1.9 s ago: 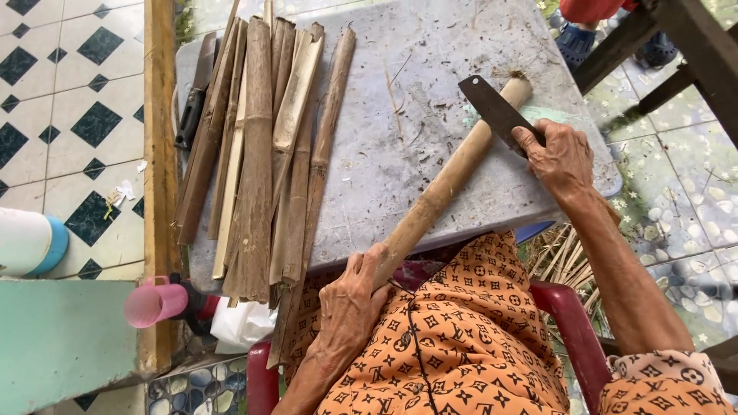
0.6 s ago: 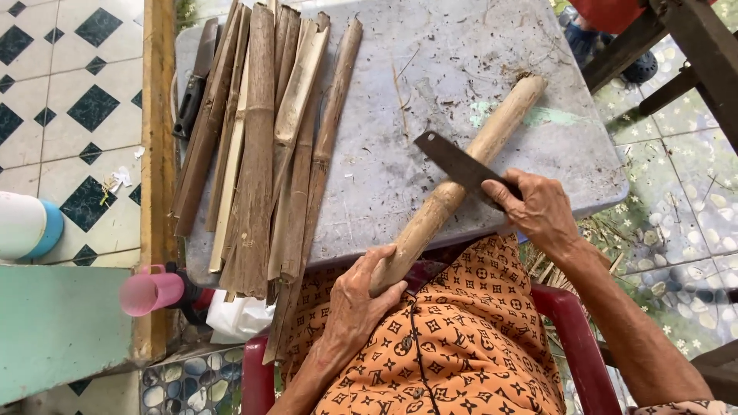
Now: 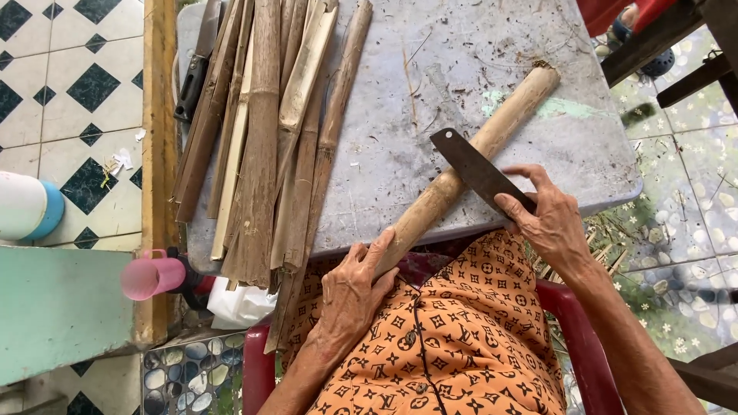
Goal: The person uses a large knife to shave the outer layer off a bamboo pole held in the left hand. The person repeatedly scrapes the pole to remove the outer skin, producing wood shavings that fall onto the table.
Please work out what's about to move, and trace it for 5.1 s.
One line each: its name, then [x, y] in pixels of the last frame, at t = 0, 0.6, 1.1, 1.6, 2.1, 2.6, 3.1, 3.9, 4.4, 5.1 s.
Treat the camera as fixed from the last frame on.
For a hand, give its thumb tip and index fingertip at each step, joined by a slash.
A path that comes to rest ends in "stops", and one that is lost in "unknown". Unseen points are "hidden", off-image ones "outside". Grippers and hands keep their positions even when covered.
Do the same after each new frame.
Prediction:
large knife with dark blade and wooden handle: [484, 178] [455, 194] [444, 190] [465, 188] [448, 182] [457, 161] [458, 157] [448, 158] [454, 174] [450, 161]
left hand: [394, 268]/[389, 226] [401, 268]/[399, 232] [401, 268]/[400, 234] [403, 269]/[399, 237] [399, 266]/[398, 237] [400, 268]/[398, 237] [400, 266]/[398, 235] [398, 268]/[398, 237] [396, 267]/[399, 238] [398, 264]/[391, 236]
right hand: [502, 196]/[509, 173] [473, 215]/[467, 188] [463, 211]/[460, 181] [480, 209]/[477, 177] [464, 201]/[460, 172] [471, 179]/[468, 151] [473, 175]/[470, 147] [462, 176]/[460, 147] [468, 194]/[463, 164] [468, 178]/[469, 152]

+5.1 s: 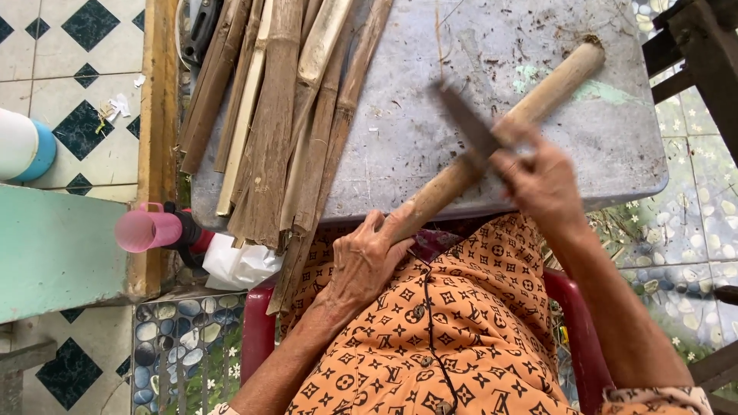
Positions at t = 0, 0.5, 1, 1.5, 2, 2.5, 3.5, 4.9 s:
large knife with dark blade and wooden handle: [480, 136] [483, 180] [505, 152] [501, 156] [496, 155] [500, 155] [501, 163] [471, 185]
left hand: [411, 239]/[407, 211] [397, 252]/[385, 234] [401, 250]/[386, 232] [400, 250]/[388, 235] [400, 249]/[390, 233] [400, 248]/[390, 225] [408, 249]/[397, 240] [395, 241]/[395, 241]
right hand: [498, 157]/[502, 129] [493, 235]/[501, 184] [529, 194]/[521, 181] [522, 199]/[515, 216] [523, 201]/[517, 221] [527, 201]/[523, 224] [522, 200]/[517, 227] [506, 228]/[502, 249]

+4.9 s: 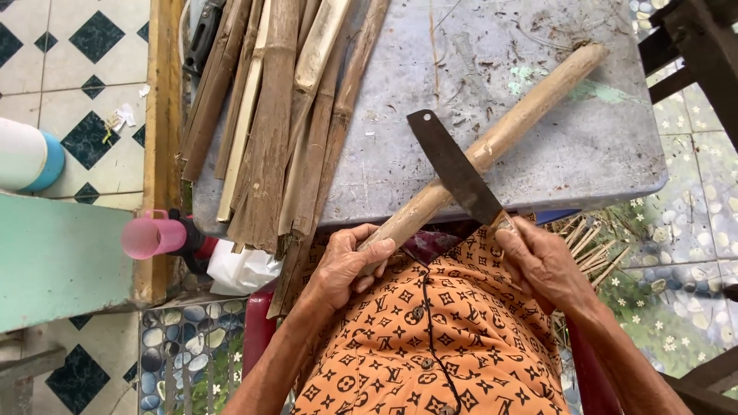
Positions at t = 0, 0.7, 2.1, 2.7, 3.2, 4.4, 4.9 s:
large knife with dark blade and wooden handle: [469, 188] [465, 187] [464, 206] [514, 168] [502, 170] [504, 166] [478, 184]
left hand: [394, 243]/[394, 243] [397, 252]/[403, 242] [400, 248]/[408, 245] [402, 247]/[409, 245] [396, 243]/[401, 244] [404, 247]/[412, 237] [407, 246]/[413, 237]
right hand: [505, 230]/[502, 251] [505, 251]/[507, 209] [516, 261]/[514, 225] [542, 226]/[553, 190] [542, 232]/[548, 198] [544, 224]/[550, 190] [524, 242]/[525, 203]

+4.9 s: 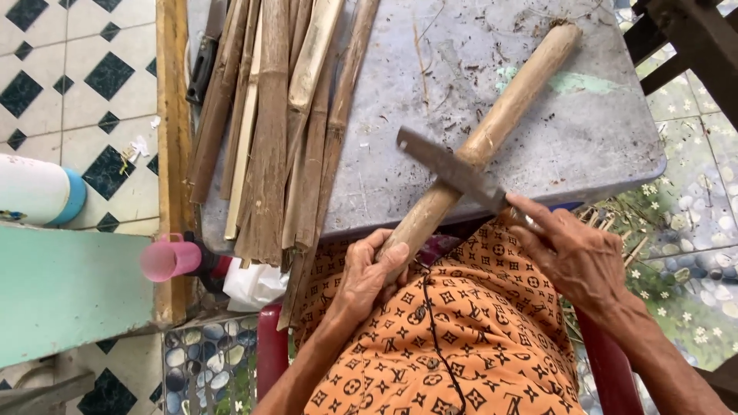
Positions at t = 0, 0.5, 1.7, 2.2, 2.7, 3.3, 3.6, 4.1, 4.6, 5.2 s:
large knife with dark blade and wooden handle: [473, 182] [462, 190] [521, 165] [517, 174] [505, 178] [510, 174] [501, 182] [524, 157] [462, 185] [476, 183]
light tan bamboo pole: [473, 159] [477, 157] [500, 168] [500, 167] [499, 165] [499, 163] [497, 165] [484, 149] [468, 147] [472, 153]
left hand: [404, 247]/[411, 239] [405, 248]/[409, 239] [399, 261]/[397, 256] [400, 253]/[397, 255] [407, 251]/[399, 263] [405, 250]/[399, 260] [406, 249]/[400, 259] [393, 244]/[389, 245] [396, 249]/[394, 252] [419, 254]/[428, 222]
right hand: [523, 235]/[521, 196] [514, 238]/[511, 200] [543, 212]/[544, 168] [543, 226]/[537, 235] [529, 222]/[521, 232] [537, 218]/[530, 218] [529, 225]/[521, 234] [545, 221]/[551, 182] [500, 242]/[496, 206] [512, 232]/[505, 194]

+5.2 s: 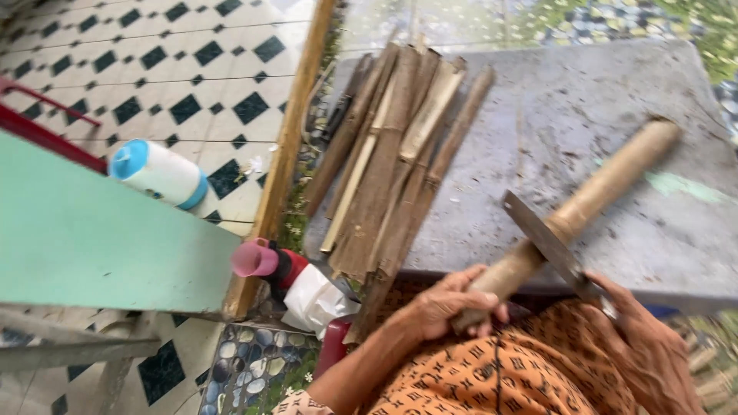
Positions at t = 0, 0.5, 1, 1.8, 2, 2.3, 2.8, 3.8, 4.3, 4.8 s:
large knife with dark blade and wooden handle: [558, 256] [562, 260] [538, 283] [556, 239] [572, 228] [551, 249] [557, 248] [534, 226] [569, 225] [618, 223]
light tan bamboo pole: [563, 226] [552, 235] [574, 235] [576, 216] [579, 220] [576, 222] [577, 219] [533, 210] [531, 253] [570, 216]
left hand: [495, 305]/[505, 280] [495, 307]/[507, 284] [508, 308]/[516, 296] [507, 301]/[515, 282] [507, 302]/[515, 284] [509, 305]/[517, 285] [509, 304]/[512, 282] [490, 298]/[490, 285] [485, 285]/[493, 283] [499, 301]/[497, 295]
right hand: [591, 313]/[589, 274] [580, 299]/[586, 264] [575, 335]/[573, 293] [588, 281]/[593, 246] [601, 271]/[603, 241] [580, 289]/[584, 252] [582, 290]/[587, 254] [549, 256]/[553, 226] unknown

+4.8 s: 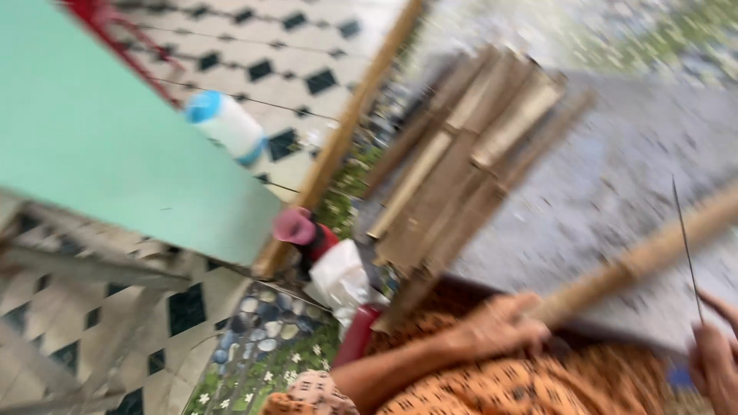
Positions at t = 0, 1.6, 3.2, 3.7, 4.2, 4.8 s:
large knife with dark blade and wooden handle: [692, 277] [637, 294] hidden hidden [677, 308] [628, 299]
light tan bamboo pole: [640, 259] [632, 278] hidden hidden [640, 276] [637, 268]
left hand: [543, 331]/[542, 324] [530, 315]/[534, 324] unknown
right hand: [706, 322]/[694, 290] [660, 337]/[663, 296] unknown

